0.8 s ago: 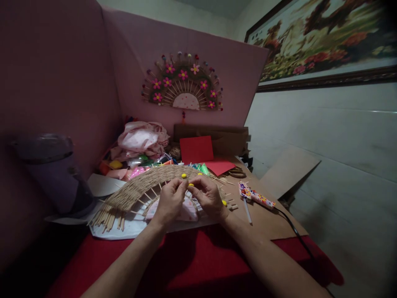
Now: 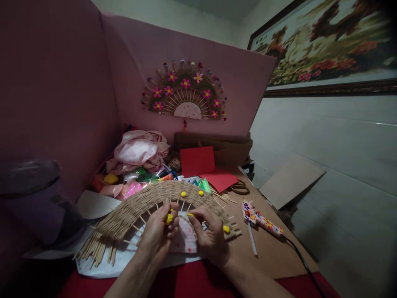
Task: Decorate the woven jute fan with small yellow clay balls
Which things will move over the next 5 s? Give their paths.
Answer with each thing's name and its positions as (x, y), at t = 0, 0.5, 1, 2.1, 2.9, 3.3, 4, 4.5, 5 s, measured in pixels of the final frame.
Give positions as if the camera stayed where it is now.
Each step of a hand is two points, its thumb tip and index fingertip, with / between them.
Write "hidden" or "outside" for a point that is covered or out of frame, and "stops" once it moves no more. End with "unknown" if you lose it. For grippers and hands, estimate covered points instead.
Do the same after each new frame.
yellow clay lump: (169, 219) (173, 220) (176, 222) (186, 219) (184, 213) (184, 213) (182, 210) (180, 211) hidden
small yellow clay ball: (190, 215) (190, 218) (195, 213) (196, 205) (198, 206) (194, 204) (195, 208) (197, 206) (194, 209)
left hand: (171, 200)/(176, 206) (180, 204)/(184, 210) (182, 204)/(186, 214) (197, 200)/(193, 210) (189, 203)/(188, 198) (189, 204)/(188, 198) (193, 210)/(187, 198) (193, 208)/(187, 198) (193, 204)/(191, 214)
right hand: (191, 220)/(188, 218) (193, 223)/(190, 216) (194, 219)/(192, 210) (198, 209)/(193, 201) (199, 208)/(197, 207) (198, 212)/(194, 208) (198, 213)/(194, 208) (199, 208)/(196, 206) (197, 211)/(193, 206)

